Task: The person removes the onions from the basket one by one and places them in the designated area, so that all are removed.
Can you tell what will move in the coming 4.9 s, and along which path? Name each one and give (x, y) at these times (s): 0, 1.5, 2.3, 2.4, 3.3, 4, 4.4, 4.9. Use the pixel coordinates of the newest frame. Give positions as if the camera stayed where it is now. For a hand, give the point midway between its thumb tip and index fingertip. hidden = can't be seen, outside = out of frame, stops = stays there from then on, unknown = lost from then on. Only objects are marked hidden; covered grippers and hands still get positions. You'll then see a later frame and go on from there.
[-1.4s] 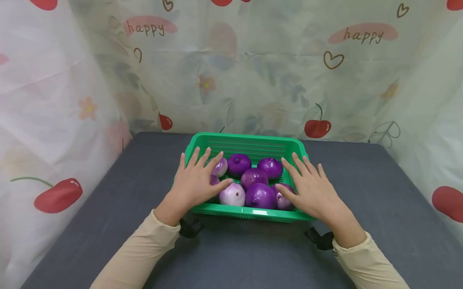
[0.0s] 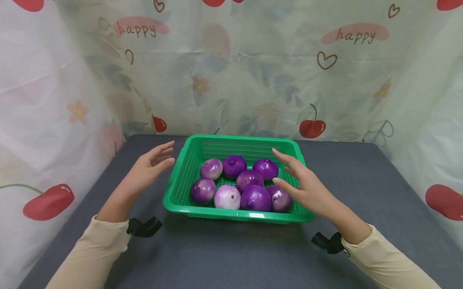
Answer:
deep purple onion: (255, 200) (255, 200) (255, 199) (255, 199) (254, 201) (254, 200) (256, 190) (310, 146)
left hand: (177, 151) (183, 163) stops
right hand: (272, 165) (252, 183) (250, 189) (250, 189) (251, 196) (251, 196) (257, 186) (314, 145)

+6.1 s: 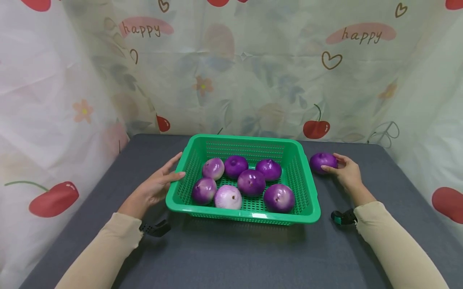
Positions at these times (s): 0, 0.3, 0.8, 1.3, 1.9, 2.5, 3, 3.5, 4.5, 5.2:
purple and cream onion: (279, 198) (279, 198) (279, 198) (279, 198) (279, 198) (279, 198) (279, 198) (276, 200) (264, 202) (265, 187)
right hand: (325, 158) (325, 160) (326, 160) (325, 159) (327, 145) (294, 147) (272, 169) (266, 178) (264, 201) (265, 184)

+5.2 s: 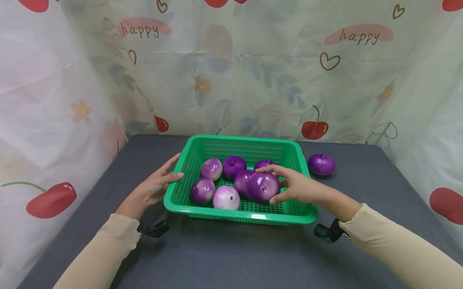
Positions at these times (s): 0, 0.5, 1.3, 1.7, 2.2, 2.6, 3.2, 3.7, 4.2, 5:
purple and cream onion: (263, 188) (290, 161) (333, 152) (340, 154) (344, 153) (346, 155) (355, 154) (351, 164) (349, 166) (349, 167)
right hand: (262, 185) (290, 160) (329, 149) (336, 150) (346, 141) (349, 146) (349, 149) (346, 162) stops

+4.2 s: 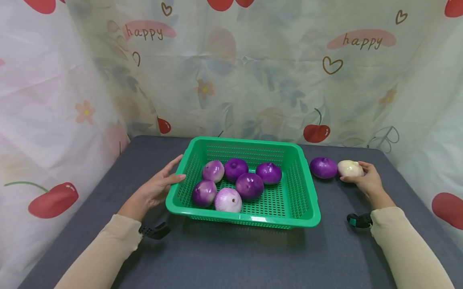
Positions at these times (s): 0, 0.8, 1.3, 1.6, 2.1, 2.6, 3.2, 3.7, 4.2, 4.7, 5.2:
pale lilac and purple onion: (229, 201) (229, 201) (229, 201) (229, 201) (229, 201) (229, 201) (229, 201) (229, 201) (229, 202) (232, 196) (258, 163)
right hand: (346, 169) (346, 168) (345, 167) (347, 162) (334, 133) (272, 154) (235, 179) (228, 191) (229, 199) (230, 192) (262, 159)

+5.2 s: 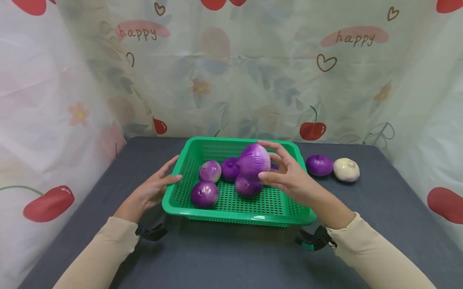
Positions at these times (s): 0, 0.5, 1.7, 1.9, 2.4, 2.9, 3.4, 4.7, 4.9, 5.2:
pale lilac and purple onion: (254, 161) (317, 137) (375, 163) (382, 166) (376, 172) (371, 172) stops
right hand: (258, 158) (318, 133) unknown

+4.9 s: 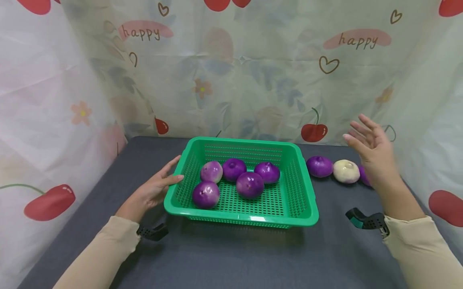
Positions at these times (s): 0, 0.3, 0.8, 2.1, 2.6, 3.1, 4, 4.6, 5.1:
round glossy purple onion: (250, 185) (250, 185) (250, 185) (250, 185) (247, 193) (247, 204) (262, 182) (301, 159) (326, 157)
right hand: (347, 127) (306, 138) (266, 160) (250, 179) (247, 188) (244, 201) (259, 177) (301, 154) (327, 151)

